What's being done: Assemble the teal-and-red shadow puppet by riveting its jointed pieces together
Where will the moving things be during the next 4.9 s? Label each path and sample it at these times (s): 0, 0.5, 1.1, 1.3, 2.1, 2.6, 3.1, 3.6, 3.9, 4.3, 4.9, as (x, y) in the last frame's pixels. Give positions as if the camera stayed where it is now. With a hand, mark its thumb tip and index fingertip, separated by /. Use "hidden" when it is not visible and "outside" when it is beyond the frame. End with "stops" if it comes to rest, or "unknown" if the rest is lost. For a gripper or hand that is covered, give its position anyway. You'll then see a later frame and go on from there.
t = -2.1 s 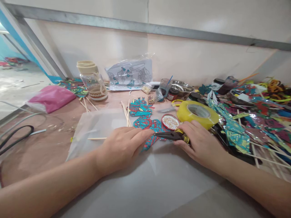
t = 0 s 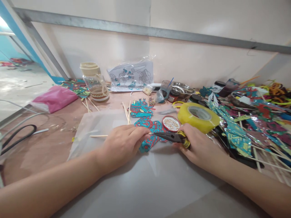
needle-nose pliers with yellow-black handles: (176, 138) (177, 141) (169, 159) (163, 162) stops
thin wooden stick: (105, 136) (105, 135) (105, 132) (107, 132) (108, 134) (110, 131) (113, 133) (113, 133) (113, 133) (112, 136) (109, 135)
left hand: (148, 135)/(147, 135) (147, 136)/(146, 136) (146, 131)/(147, 130) (146, 135)/(149, 131) (148, 139)/(150, 137) (148, 139)/(150, 138) (150, 142)/(152, 140) (151, 143)/(152, 141) (150, 143)/(151, 142) (151, 143)/(150, 142) (148, 141)/(149, 140)
right hand: (175, 141)/(178, 136) (176, 144)/(178, 140) (175, 175)/(168, 150) (197, 175)/(186, 159) (157, 141)/(155, 140) (158, 137)/(157, 143) (160, 142)/(155, 146) (160, 143)/(156, 148) (159, 143)/(157, 147) (160, 144)/(157, 149) (157, 140)/(158, 149)

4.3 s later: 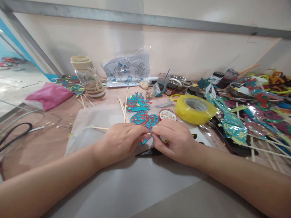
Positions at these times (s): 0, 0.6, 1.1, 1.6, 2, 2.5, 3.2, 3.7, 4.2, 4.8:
right hand: (155, 136)/(153, 141) (152, 132)/(153, 140) (154, 132)/(151, 136) (153, 135)/(153, 142) (152, 132)/(152, 139) (153, 130)/(151, 131) (153, 129)/(152, 137) (152, 132)/(141, 128) (154, 125)/(161, 136) (163, 109)/(169, 120)

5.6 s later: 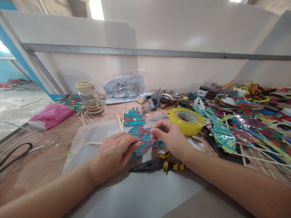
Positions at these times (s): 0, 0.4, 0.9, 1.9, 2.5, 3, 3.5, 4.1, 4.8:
thin wooden stick: (100, 143) (104, 136) (143, 139) (146, 132) (144, 138) (145, 141) (145, 139) (144, 137) (144, 142)
left hand: (137, 144)/(140, 143) (136, 143)/(140, 143) (133, 148)/(150, 155) (135, 133)/(136, 134) (133, 139)/(134, 140) (134, 141)/(134, 142) (135, 137)/(137, 138) (136, 137)/(137, 139) (134, 142)/(134, 145)
right hand: (150, 128)/(154, 134) (145, 142)/(142, 142) (148, 151)/(139, 148) (154, 134)/(146, 130) (152, 141)/(144, 136) (146, 142)/(141, 145) (147, 139)/(145, 144) (149, 141)/(148, 139) (149, 143)/(144, 143)

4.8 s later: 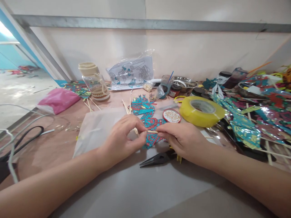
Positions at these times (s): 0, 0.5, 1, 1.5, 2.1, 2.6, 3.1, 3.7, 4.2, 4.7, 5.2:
thin wooden stick: (156, 132) (156, 130) (155, 132) (205, 138) (203, 130) (203, 132) (205, 136) (202, 131) stops
left hand: (144, 131)/(144, 134) (149, 129)/(149, 132) (147, 133)/(146, 136) (147, 136)/(146, 140) (148, 135)/(147, 138) (147, 137)/(147, 141) (149, 135)/(149, 138) (150, 139)/(153, 140) (149, 136)/(153, 137) (145, 129)/(147, 132) (145, 125)/(147, 124)
right hand: (161, 133)/(155, 133) (161, 134)/(158, 132) (164, 138)/(157, 133) (163, 140)/(156, 140) (161, 138)/(157, 136) (162, 141)/(158, 141) (158, 138)/(156, 138) (159, 139)/(155, 137) (161, 138)/(156, 134) (159, 139)/(155, 136) (160, 136)/(155, 132)

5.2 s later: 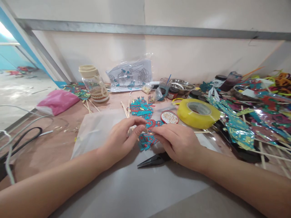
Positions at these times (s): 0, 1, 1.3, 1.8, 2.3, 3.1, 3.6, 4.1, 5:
left hand: (143, 127)/(145, 125) (145, 137)/(147, 143) (146, 131)/(145, 138) (141, 125)/(145, 121) (143, 125)/(144, 126) (139, 123)/(147, 120) (146, 130)/(148, 135) (146, 137)/(147, 144) (146, 136)/(147, 143)

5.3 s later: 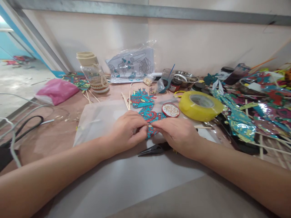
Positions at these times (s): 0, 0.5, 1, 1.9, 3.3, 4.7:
thin wooden stick: (198, 127) (200, 132) (197, 126) (199, 120) (154, 125) (204, 131)
left hand: (146, 126)/(145, 135) (148, 127)/(146, 135) (147, 125)/(145, 135) (148, 125)/(145, 135) (148, 126)/(149, 131) (148, 130)/(147, 134)
right hand: (157, 132)/(152, 128) (158, 129)/(151, 127) (159, 130)/(153, 127) (156, 128)/(155, 124) (158, 126)/(154, 128) (159, 130)/(155, 134)

